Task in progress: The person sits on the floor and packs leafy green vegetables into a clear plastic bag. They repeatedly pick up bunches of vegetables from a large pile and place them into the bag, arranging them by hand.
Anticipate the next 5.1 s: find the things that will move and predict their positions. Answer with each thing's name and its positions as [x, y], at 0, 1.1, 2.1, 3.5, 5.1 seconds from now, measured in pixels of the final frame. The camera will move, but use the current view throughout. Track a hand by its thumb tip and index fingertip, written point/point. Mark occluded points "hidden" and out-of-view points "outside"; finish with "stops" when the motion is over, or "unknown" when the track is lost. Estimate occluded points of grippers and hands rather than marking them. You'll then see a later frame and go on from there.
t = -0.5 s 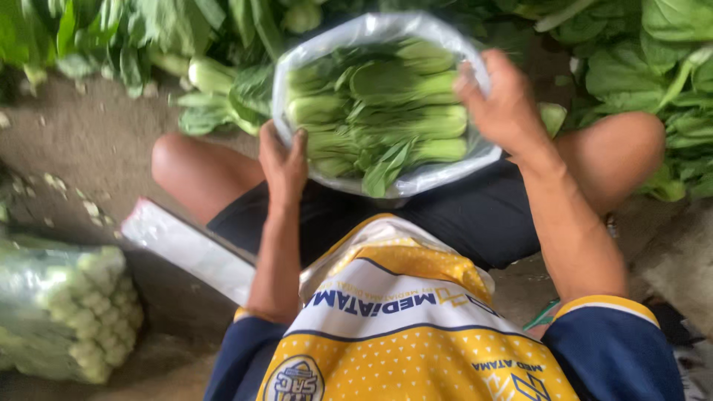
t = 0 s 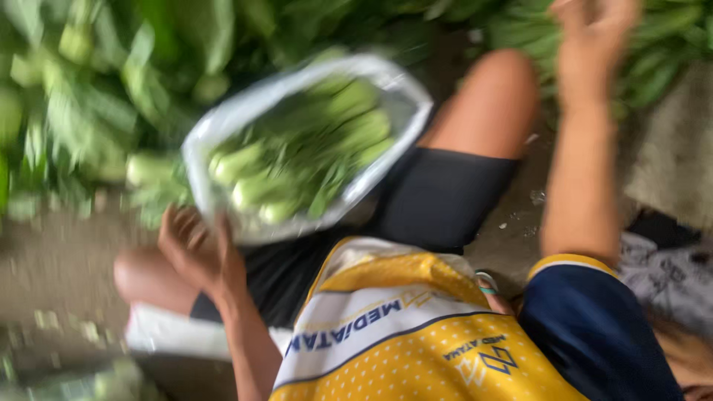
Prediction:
clear plastic bag of bok choy: [306, 147] [287, 159] stops
bunch of bok choy: hidden [369, 170] [368, 162] [426, 128] [380, 157]
bok choy head: hidden outside outside [452, 98] hidden
left hand: [223, 217]/[177, 210] [405, 188]/[379, 132] [394, 181]/[373, 123] [435, 168]/[400, 121] [395, 159]/[379, 133]
right hand: [543, 27]/[561, 15] outside outside [546, 138]/[514, 53] outside

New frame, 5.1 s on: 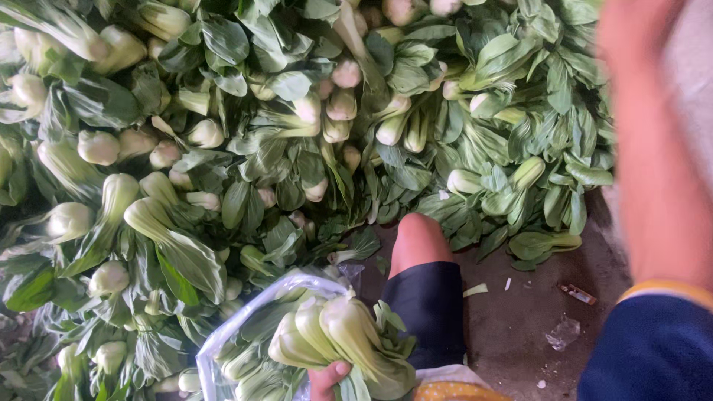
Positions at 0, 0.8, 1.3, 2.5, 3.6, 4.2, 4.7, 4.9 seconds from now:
clear plastic bag of bok choy: [265, 345] [265, 345] [265, 345] [275, 297] [220, 332] [258, 326] [289, 329] [288, 336]
bunch of bok choy: [334, 340] [344, 295] [306, 363] [252, 340] [207, 375] [243, 337] [297, 323] [294, 331]
bok choy head: hidden [438, 245] [363, 318] hidden hidden hidden hidden hidden
left hand: [339, 340]/[337, 320] [367, 320]/[351, 295] [333, 373]/[325, 342] [216, 331]/[235, 324] [182, 348]/[157, 346] [292, 364]/[252, 310] [320, 365]/[287, 304] [317, 375]/[279, 312]
right hand: [563, 10]/outside [446, 265]/[451, 225] [344, 382]/[377, 308] [300, 331]/[262, 292] [234, 349]/[219, 319] [311, 275]/[309, 253] [349, 292]/[354, 286] [390, 252]/[388, 241]

